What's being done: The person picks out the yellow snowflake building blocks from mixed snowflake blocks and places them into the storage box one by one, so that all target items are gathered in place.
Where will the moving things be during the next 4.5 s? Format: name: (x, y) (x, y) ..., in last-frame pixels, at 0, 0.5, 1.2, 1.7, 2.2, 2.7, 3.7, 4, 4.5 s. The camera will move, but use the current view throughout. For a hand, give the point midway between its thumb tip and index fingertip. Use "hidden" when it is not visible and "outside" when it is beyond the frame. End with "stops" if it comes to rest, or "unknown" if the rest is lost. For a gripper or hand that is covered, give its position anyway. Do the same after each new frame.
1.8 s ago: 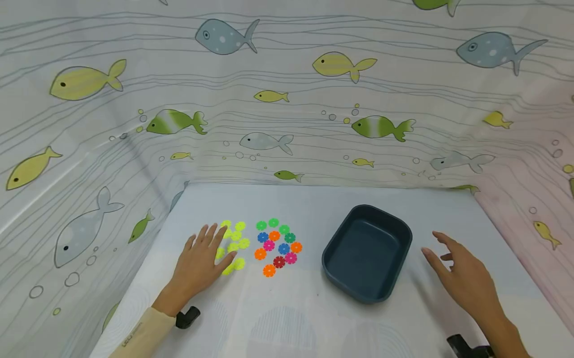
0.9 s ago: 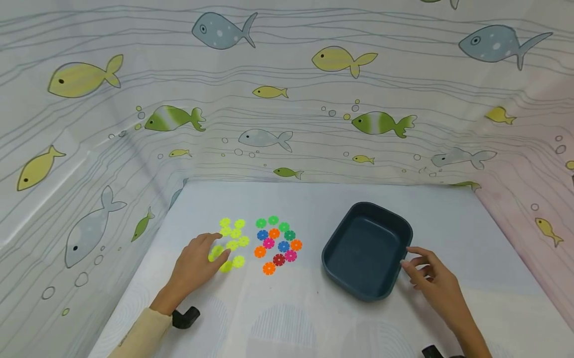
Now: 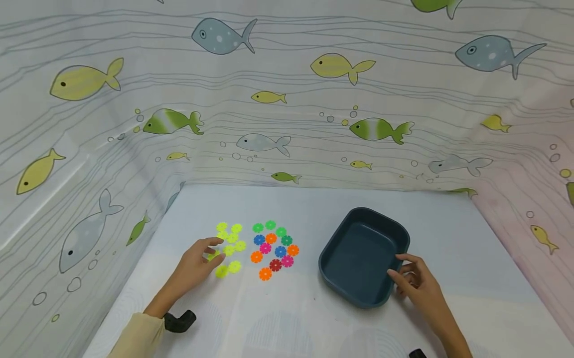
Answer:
yellow snowflake block: (209, 258) hidden hidden (200, 260) (203, 261) stops
left hand: (217, 250) (214, 249) (213, 251) (211, 255) (206, 259) (200, 266) (197, 268) stops

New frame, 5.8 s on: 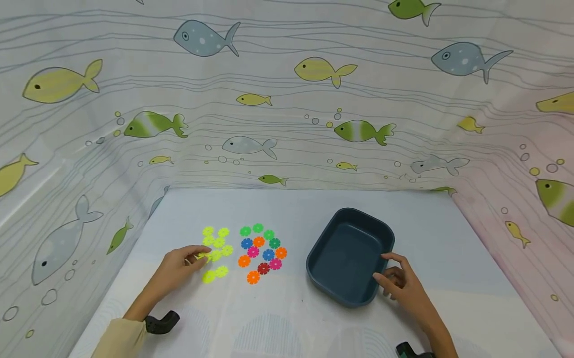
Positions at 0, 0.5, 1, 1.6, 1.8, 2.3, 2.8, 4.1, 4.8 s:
yellow snowflake block: (203, 256) (216, 249) (228, 246) (247, 244) (253, 243) (269, 241) (284, 238) (339, 231) (366, 233)
left hand: (202, 257) (214, 252) (225, 249) (244, 246) (250, 247) (265, 245) (281, 241) (337, 234) (366, 235)

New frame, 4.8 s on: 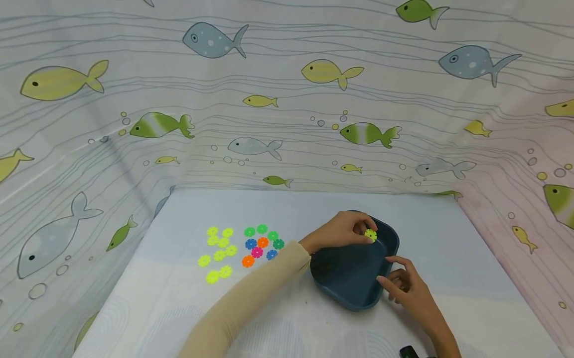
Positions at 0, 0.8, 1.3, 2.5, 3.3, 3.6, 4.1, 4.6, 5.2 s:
yellow snowflake block: (370, 235) (380, 238) (379, 242) (379, 247) stops
left hand: (370, 237) (380, 240) (377, 245) (378, 245) (371, 241) (363, 239) (340, 235) (306, 238) (264, 237)

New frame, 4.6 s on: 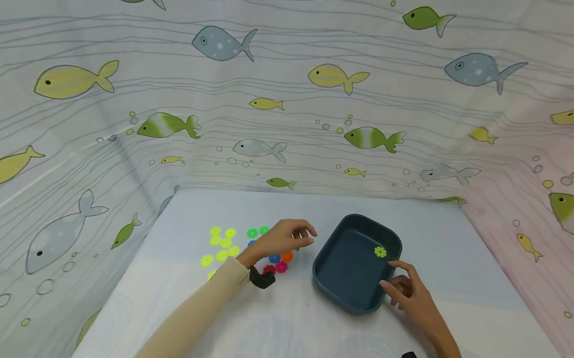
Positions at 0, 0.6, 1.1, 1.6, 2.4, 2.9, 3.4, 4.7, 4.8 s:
left hand: (309, 241) (267, 238) (242, 234) (222, 230) (208, 229) (211, 229) (212, 230) (217, 226) (218, 226)

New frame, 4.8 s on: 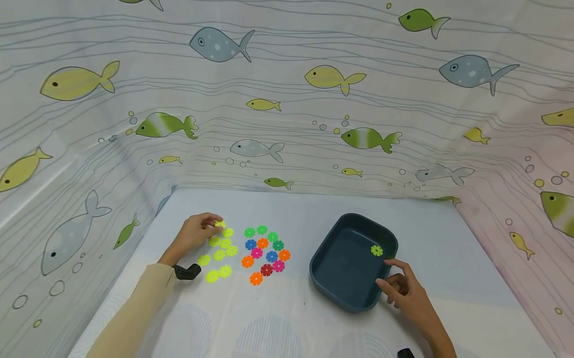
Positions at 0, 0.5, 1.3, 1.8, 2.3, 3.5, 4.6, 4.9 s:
yellow snowflake block: (220, 224) (231, 222) (251, 224) (261, 226) (275, 230) (303, 230) (343, 235) (352, 234)
left hand: (216, 225) (226, 225) (247, 227) (258, 229) (272, 233) (302, 233) (341, 238) (350, 237)

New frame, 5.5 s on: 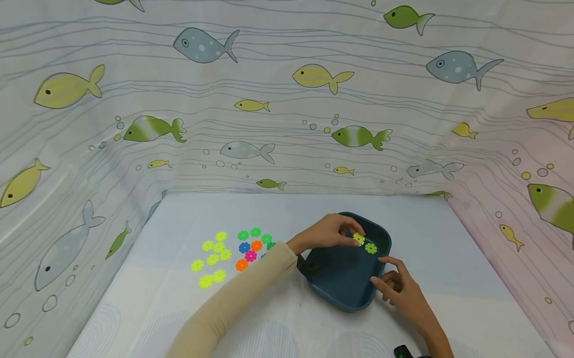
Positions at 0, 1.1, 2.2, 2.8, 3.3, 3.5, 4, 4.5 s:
yellow snowflake block: (359, 239) (369, 249) (372, 257) (372, 253) (373, 248) stops
left hand: (357, 242) (367, 254) (370, 259) (368, 257) (370, 250) (366, 247) (350, 240) (330, 244)

